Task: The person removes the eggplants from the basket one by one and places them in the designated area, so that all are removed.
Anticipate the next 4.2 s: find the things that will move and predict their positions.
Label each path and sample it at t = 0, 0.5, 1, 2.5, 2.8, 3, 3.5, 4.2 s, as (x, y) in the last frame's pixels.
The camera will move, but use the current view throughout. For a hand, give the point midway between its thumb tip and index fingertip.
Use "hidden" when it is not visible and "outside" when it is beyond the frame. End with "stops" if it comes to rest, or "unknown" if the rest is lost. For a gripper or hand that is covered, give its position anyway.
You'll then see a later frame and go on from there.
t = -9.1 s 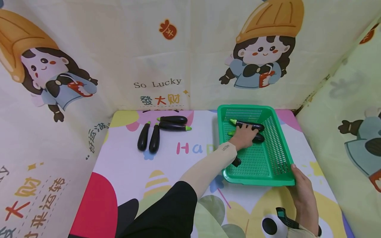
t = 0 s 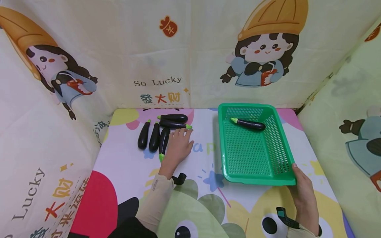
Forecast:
left hand: (192, 136) (204, 131) (220, 127) (255, 117) (257, 119) (257, 120) (257, 121) (259, 124)

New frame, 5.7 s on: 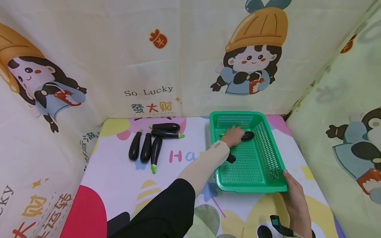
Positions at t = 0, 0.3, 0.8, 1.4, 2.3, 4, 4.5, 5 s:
dark purple eggplant with green stem: (239, 135) (239, 135) (241, 133) (244, 129) (240, 124) (209, 140) (198, 144) (185, 147)
left hand: (244, 137) (244, 136) (247, 133) (249, 128) (246, 122) (213, 136) (202, 140) (187, 144)

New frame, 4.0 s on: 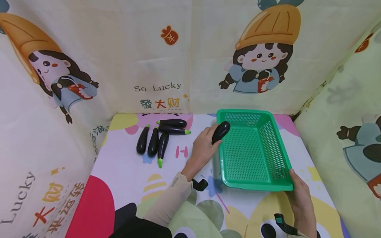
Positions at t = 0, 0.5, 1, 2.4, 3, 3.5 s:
dark purple eggplant with green stem: (216, 137) (205, 140) (192, 144) (178, 145) (176, 145) (173, 146)
left hand: (220, 133) (209, 137) (194, 141) (177, 145) (175, 145) (165, 143)

